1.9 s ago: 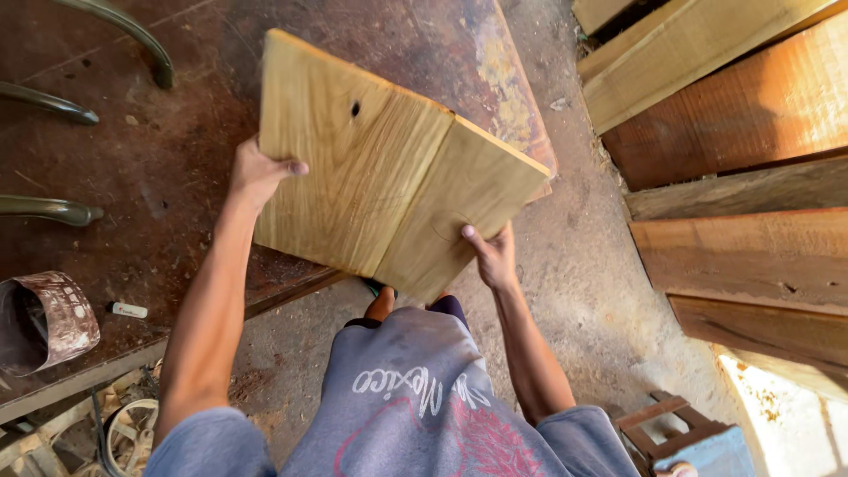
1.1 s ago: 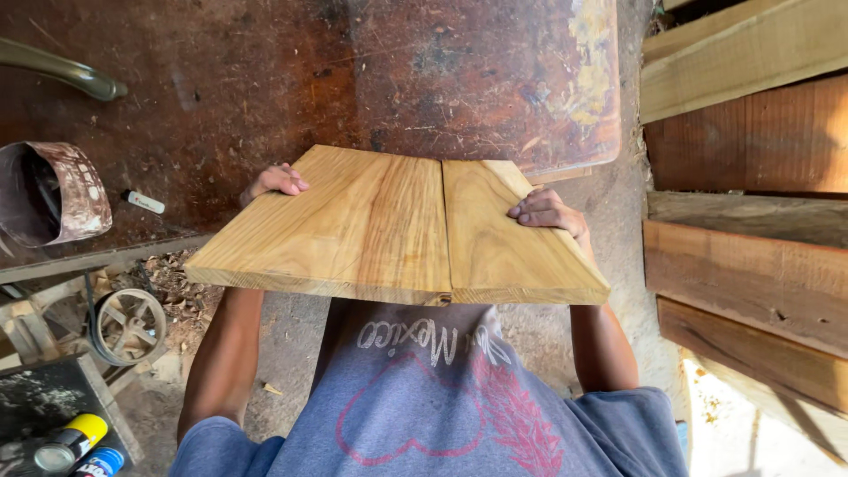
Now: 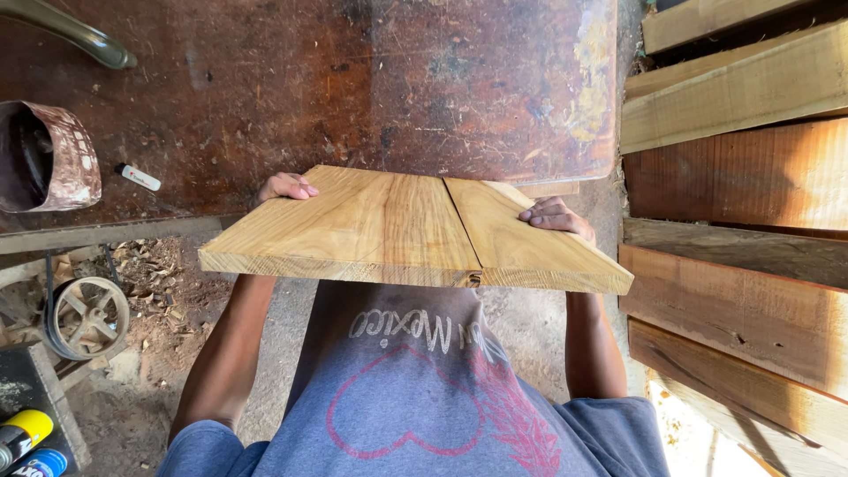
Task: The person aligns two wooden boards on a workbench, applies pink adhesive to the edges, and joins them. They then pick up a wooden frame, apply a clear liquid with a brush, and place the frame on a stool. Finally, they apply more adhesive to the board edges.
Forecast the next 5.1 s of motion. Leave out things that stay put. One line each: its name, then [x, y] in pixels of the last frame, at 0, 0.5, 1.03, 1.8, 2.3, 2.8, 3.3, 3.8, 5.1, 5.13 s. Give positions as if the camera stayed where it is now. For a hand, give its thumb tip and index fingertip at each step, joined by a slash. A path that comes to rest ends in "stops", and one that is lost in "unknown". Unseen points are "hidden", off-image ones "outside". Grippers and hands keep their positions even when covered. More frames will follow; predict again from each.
wide wooden board with dark knot: [355, 223] [357, 240] [358, 258] [436, 111] [440, 96] [444, 87] [434, 49] stops
narrow pale wooden board: [519, 236] [510, 246] [512, 262] [512, 214] [460, 199] [490, 228] [477, 175] [423, 132] hidden hidden
left hand: [278, 208]/[301, 200] [293, 220]/[297, 215] [302, 234]/[303, 225] [376, 80]/outside [478, 40]/[448, 16] [481, 48]/[478, 36] [460, 153]/[466, 132] [435, 124]/[437, 85] [602, 417]/[596, 406] [608, 426]/[605, 413]
right hand: [542, 241]/[536, 225] [534, 254]/[527, 241] [527, 264]/[524, 256] [521, 237]/[528, 217] [493, 214]/[491, 202] [524, 242]/[516, 229] [497, 201]/[498, 189] [491, 335]/[493, 326] outside outside

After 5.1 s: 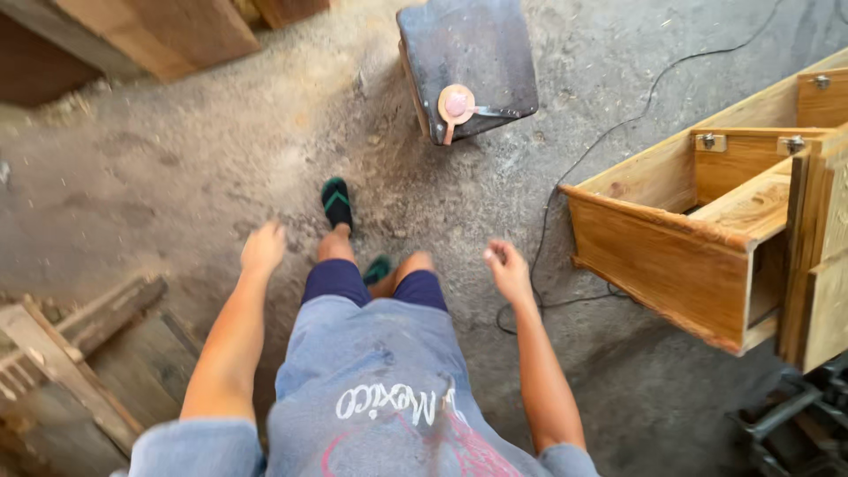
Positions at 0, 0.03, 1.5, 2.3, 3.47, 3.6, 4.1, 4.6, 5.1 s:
round wooden paddle with pink adhesive: [456, 103] [456, 103] [246, 379] outside outside outside outside outside hidden
flat metal spreading blade: [496, 113] [496, 113] [273, 353] outside outside outside outside outside hidden
left hand: [284, 226]/[280, 225] [298, 210]/[292, 204] [275, 383]/[289, 381] outside outside outside outside outside outside
right hand: [485, 252]/[489, 243] [491, 246]/[495, 238] [300, 366]/[277, 378] outside outside outside outside outside outside

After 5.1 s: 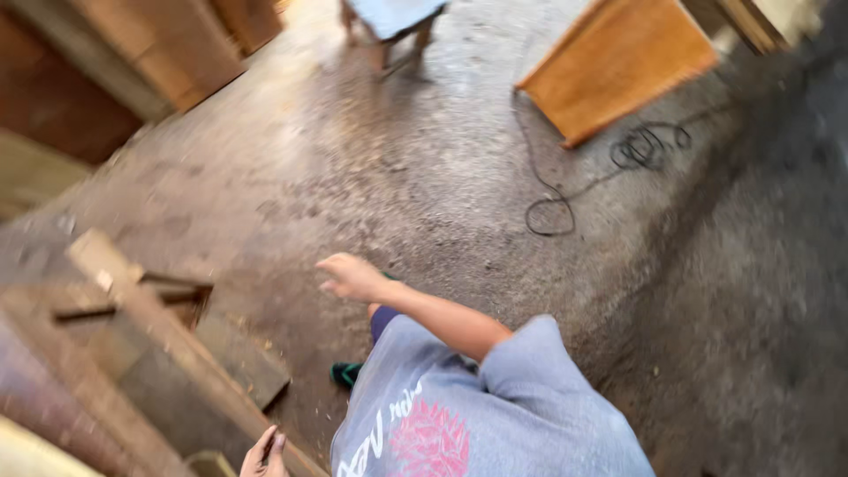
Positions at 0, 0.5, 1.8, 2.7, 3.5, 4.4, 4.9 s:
wide plain wooden board: hidden hidden outside outside outside [360, 1] outside
left hand: [276, 419]/[270, 412] [412, 197]/[404, 186] outside/[731, 16] outside outside/[451, 8] [350, 4]/[361, 27] outside
right hand: [329, 288]/[323, 267] [562, 216]/[566, 209] outside outside outside [409, 7]/[402, 16] outside/[409, 13]

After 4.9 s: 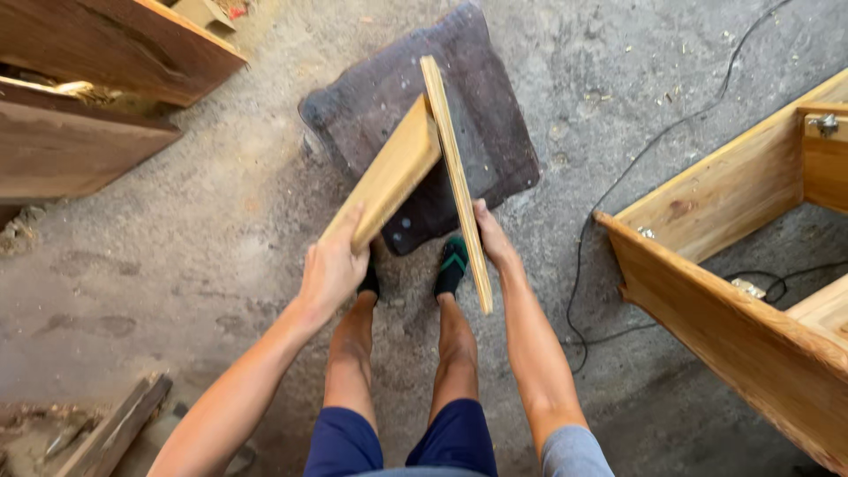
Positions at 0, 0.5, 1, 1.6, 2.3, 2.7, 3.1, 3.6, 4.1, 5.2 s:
wide plain wooden board: [387, 179] [408, 85] [425, 69] [394, 94] stops
weathered narrow wooden board: [456, 183] [479, 142] [490, 165] [472, 174] stops
left hand: [365, 232]/[360, 187] [381, 166]/[377, 126] [418, 167]/[383, 99] [339, 244]/[265, 204] outside outside outside outside outside outside
right hand: [480, 198]/[470, 193] [504, 221]/[506, 186] [526, 217]/[531, 175] [536, 259]/[590, 213] outside outside outside outside outside outside

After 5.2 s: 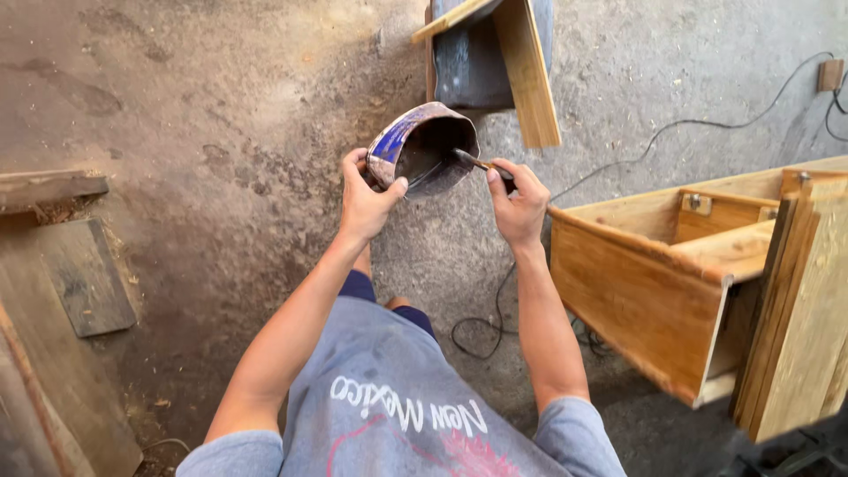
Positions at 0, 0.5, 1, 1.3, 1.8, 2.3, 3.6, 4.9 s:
stained cut plastic container: [423, 151] [425, 24] [397, 19] [397, 17] [400, 13] outside outside outside
small paintbrush: [480, 164] [510, 41] [504, 16] outside outside outside outside outside
left hand: [401, 186]/[363, 154] [407, 67]/[370, 46] [387, 53]/[349, 55] [387, 49]/[348, 55] [391, 44]/[354, 47] [411, 22]/[374, 25] [485, 5]/outside [444, 19]/[408, 16]
right hand: [491, 175]/[495, 167] [548, 39]/[542, 39] [529, 10]/[524, 11] outside outside outside outside outside

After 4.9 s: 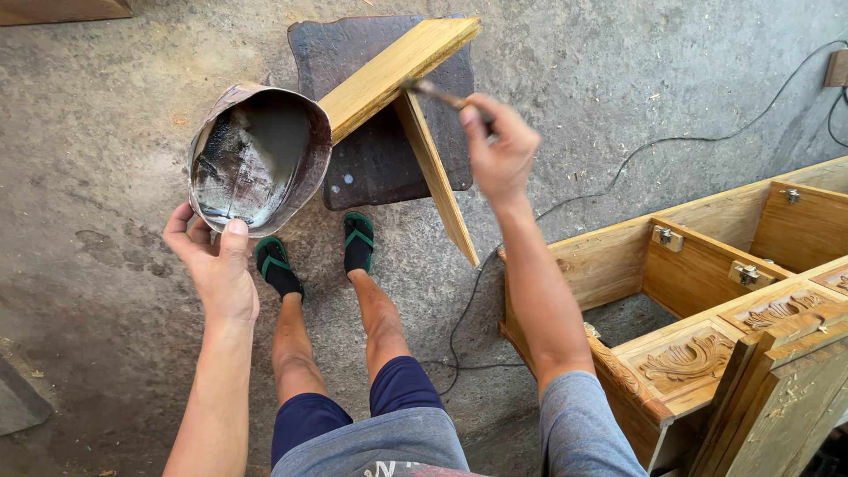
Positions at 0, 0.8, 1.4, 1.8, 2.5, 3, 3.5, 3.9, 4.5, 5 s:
stained cut plastic container: [260, 159] [175, 212] [228, 256] [337, 240] [357, 219] [343, 255] [326, 282] [321, 288] [316, 275] [310, 266]
small paintbrush: [445, 98] [328, 189] [268, 279] [424, 236] [447, 112] [461, 200] [487, 288] [500, 299] [458, 200] [495, 211]
left hand: [238, 224]/[191, 207] [153, 283]/[107, 265] [217, 316]/[157, 287] [321, 296]/[280, 270] [347, 270]/[311, 256] [331, 306]/[295, 287] [309, 336]/[276, 313] [306, 339]/[270, 318] [307, 332]/[269, 314] [305, 324]/[266, 309]
right hand: [473, 105]/[477, 95] [338, 206]/[343, 191] [288, 292]/[291, 276] [463, 243]/[461, 231] [468, 123]/[469, 109] [476, 211]/[482, 202] [503, 301]/[508, 293] [514, 306]/[519, 298] [471, 199]/[474, 192] [525, 197]/[523, 198]

